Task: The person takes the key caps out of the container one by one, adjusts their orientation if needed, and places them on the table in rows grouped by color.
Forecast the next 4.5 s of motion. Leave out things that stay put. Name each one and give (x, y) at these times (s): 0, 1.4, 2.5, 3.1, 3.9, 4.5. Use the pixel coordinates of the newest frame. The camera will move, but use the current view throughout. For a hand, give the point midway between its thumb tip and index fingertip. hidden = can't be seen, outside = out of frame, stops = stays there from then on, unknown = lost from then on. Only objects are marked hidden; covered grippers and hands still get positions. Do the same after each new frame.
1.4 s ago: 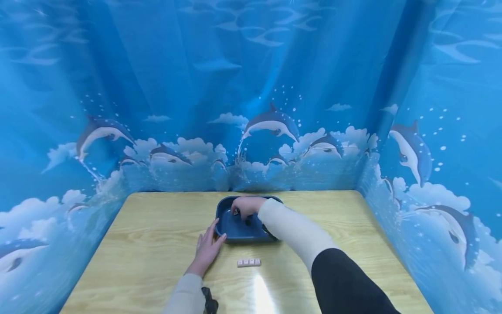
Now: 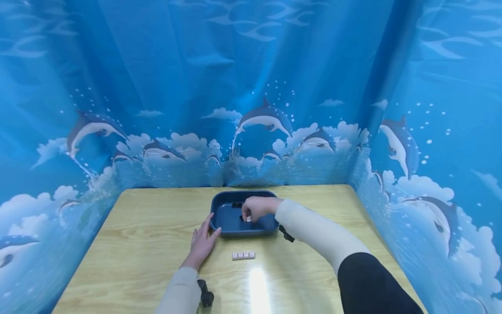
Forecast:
pink key cap: (249, 219) (263, 252) (259, 254) stops
right hand: (248, 220) (258, 254) (257, 257) (256, 256) (256, 256) (254, 248)

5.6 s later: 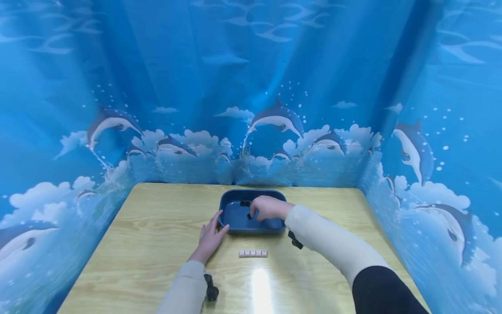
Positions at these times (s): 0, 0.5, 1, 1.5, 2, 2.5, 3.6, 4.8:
black key cap: (249, 216) (250, 216) (250, 216) (255, 216) (262, 215) (267, 217) (260, 246) (242, 263)
right hand: (253, 218) (251, 220) (250, 220) (258, 219) (263, 216) (267, 219) (258, 248) (240, 265)

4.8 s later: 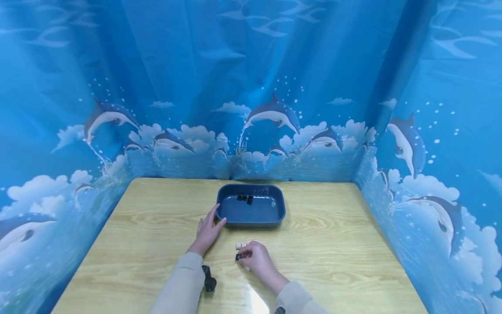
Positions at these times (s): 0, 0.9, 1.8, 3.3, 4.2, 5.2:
right hand: (237, 258) (238, 259) (248, 243) (247, 206) (249, 209) (257, 211)

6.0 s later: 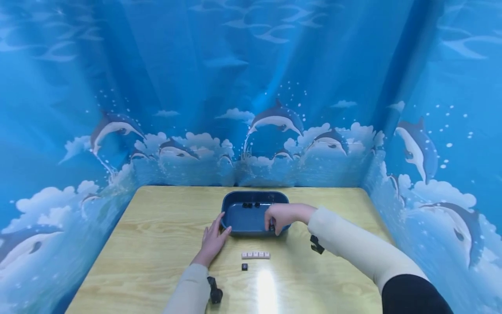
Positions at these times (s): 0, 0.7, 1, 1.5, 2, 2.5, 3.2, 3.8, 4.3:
black key cap: (271, 227) (265, 250) (260, 257) (253, 267) stops
right hand: (270, 233) (263, 253) (257, 260) (251, 270) stops

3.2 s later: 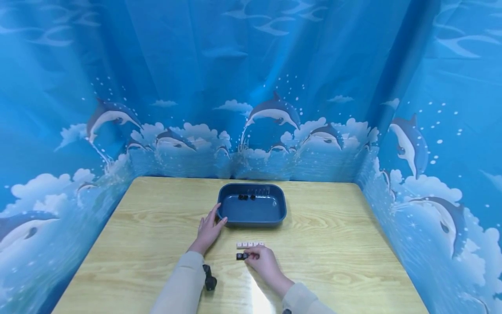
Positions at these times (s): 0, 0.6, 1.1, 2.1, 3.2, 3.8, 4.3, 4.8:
black key cap: (253, 197) (253, 197) (253, 197) hidden (248, 199) (250, 202) (256, 205) (258, 210)
right hand: (243, 258) (243, 258) (245, 260) (251, 213) (248, 203) (253, 207) (255, 210) (257, 213)

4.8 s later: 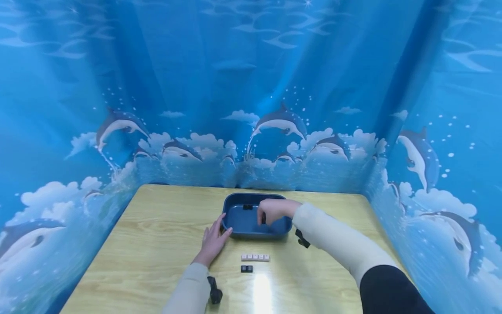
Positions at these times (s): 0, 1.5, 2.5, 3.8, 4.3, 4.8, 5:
black key cap: (264, 220) (264, 254) (257, 266) stops
right hand: (262, 223) (262, 256) (255, 270) (255, 269) (254, 269) (260, 262) (263, 254)

